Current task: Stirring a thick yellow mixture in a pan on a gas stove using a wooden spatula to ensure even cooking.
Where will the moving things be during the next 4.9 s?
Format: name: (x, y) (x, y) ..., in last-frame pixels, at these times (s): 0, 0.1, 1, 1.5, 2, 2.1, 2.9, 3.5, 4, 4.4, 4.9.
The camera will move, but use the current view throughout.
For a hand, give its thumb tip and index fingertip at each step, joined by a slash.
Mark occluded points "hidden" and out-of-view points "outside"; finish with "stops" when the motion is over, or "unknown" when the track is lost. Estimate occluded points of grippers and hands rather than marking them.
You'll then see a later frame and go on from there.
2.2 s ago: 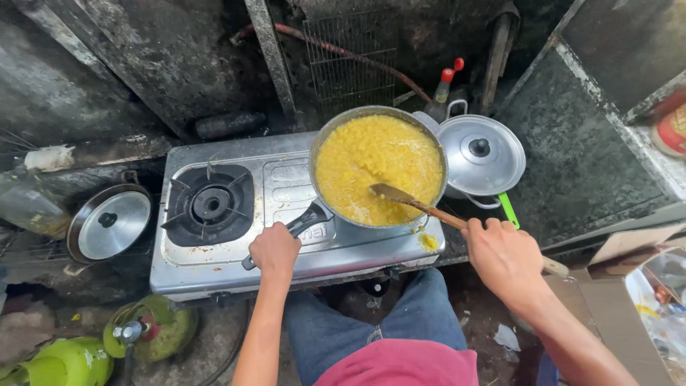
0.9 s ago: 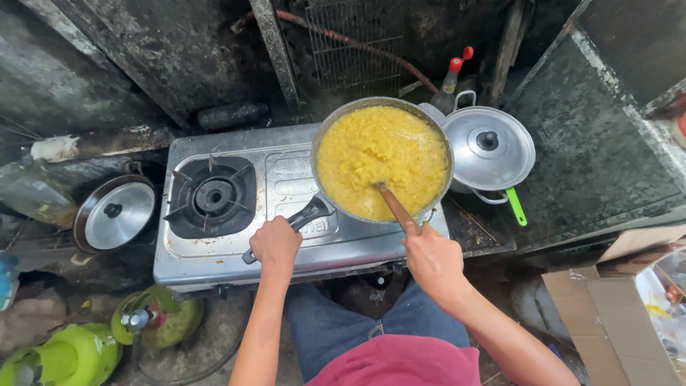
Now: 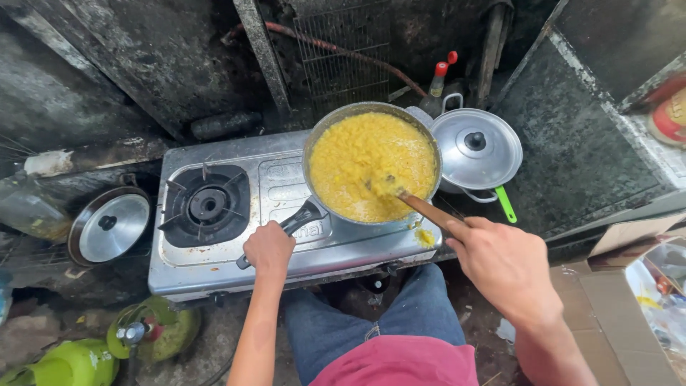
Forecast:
wooden spatula: (442, 219) (442, 224) (441, 196) (455, 173) (429, 145) (421, 150) (482, 158) (470, 176) (433, 206) (429, 208) (424, 205)
right hand: (450, 241)/(454, 236) (456, 246)/(460, 245) (464, 212)/(461, 220) (478, 186)/(479, 193) (446, 148)/(447, 147) (434, 155)/(437, 150) (500, 154)/(525, 163) (483, 185)/(497, 167) (447, 221)/(454, 208) (438, 219)/(448, 212) (434, 216)/(444, 212)

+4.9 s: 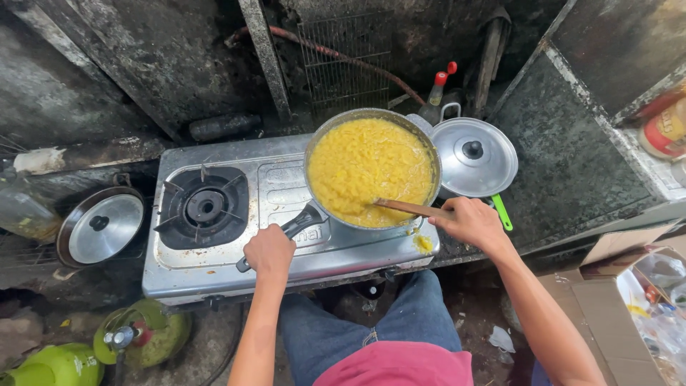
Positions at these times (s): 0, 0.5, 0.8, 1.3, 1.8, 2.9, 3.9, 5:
wooden spatula: (422, 210) (427, 208) (426, 203) (435, 189) (453, 193) (434, 223) (468, 208) (422, 189)
right hand: (432, 221)/(441, 217) (439, 218)/(450, 218) (452, 212)/(459, 218) (470, 194)/(473, 218) (493, 203)/(499, 225) (465, 254)/(461, 239) (498, 227)/(496, 217) (435, 202)/(439, 192)

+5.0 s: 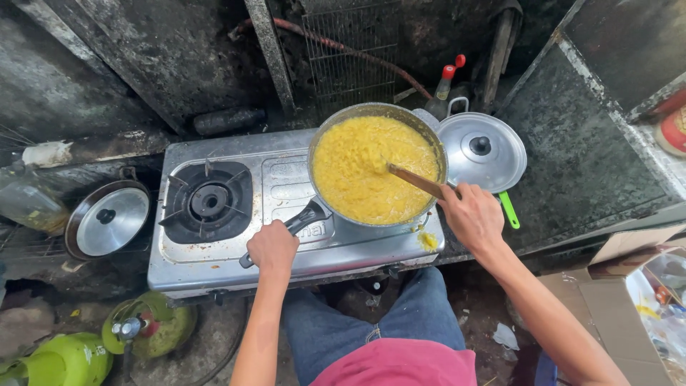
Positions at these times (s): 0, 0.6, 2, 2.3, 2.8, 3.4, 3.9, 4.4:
wooden spatula: (429, 187) (455, 205) (426, 175) (448, 188) (469, 170) (419, 166) (473, 198) (440, 158)
right hand: (441, 200)/(446, 190) (492, 234)/(496, 218) (453, 184)/(445, 178) (499, 204)/(489, 197) (486, 184)/(490, 173) (444, 171)/(439, 164) (520, 222)/(515, 196) (452, 170)/(458, 161)

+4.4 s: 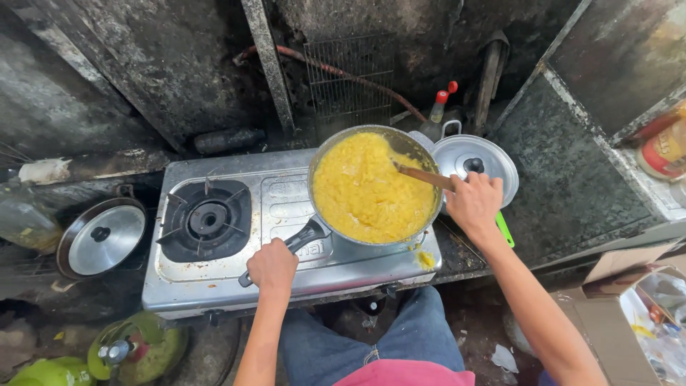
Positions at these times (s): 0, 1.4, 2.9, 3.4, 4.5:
wooden spatula: (435, 179) (456, 187) (470, 206) (415, 188) (480, 196)
right hand: (447, 190)/(453, 182) (474, 198)/(477, 193) (508, 224)/(514, 213) (425, 195)/(430, 189) (510, 211)/(517, 203)

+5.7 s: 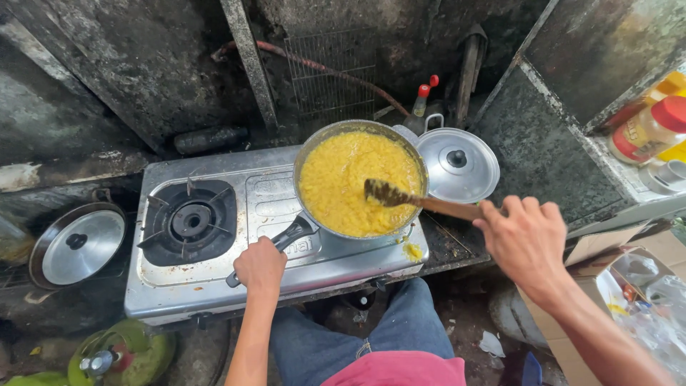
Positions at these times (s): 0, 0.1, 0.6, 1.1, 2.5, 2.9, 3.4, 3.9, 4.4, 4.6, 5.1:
wooden spatula: (450, 209) (457, 190) (403, 105) (453, 120) (387, 220) (369, 188) (418, 186) (464, 195) (417, 169) (416, 173) (462, 175)
right hand: (477, 220)/(486, 203) (482, 201)/(493, 185) (433, 85)/(425, 98) (480, 114)/(477, 106) (421, 220)/(428, 232) (393, 187)/(410, 204) (447, 193)/(453, 214) (486, 206)/(491, 190) (424, 174)/(430, 166) (432, 179)/(435, 172) (487, 184)/(496, 164)

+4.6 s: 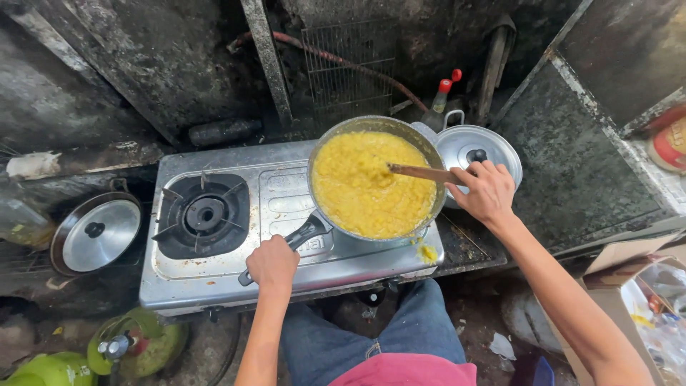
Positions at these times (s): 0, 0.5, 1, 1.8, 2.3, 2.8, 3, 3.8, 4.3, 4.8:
wooden spatula: (434, 175) (484, 180) (448, 181) (464, 206) (426, 220) (409, 194) (422, 189) (477, 190) (432, 165) (481, 187)
right hand: (451, 181)/(454, 174) (511, 191)/(522, 169) (460, 193)/(469, 184) (494, 220)/(495, 208) (442, 230)/(452, 232) (426, 201)/(436, 212) (447, 191)/(456, 205) (513, 214)/(502, 192) (437, 171)/(445, 163) (498, 195)/(505, 185)

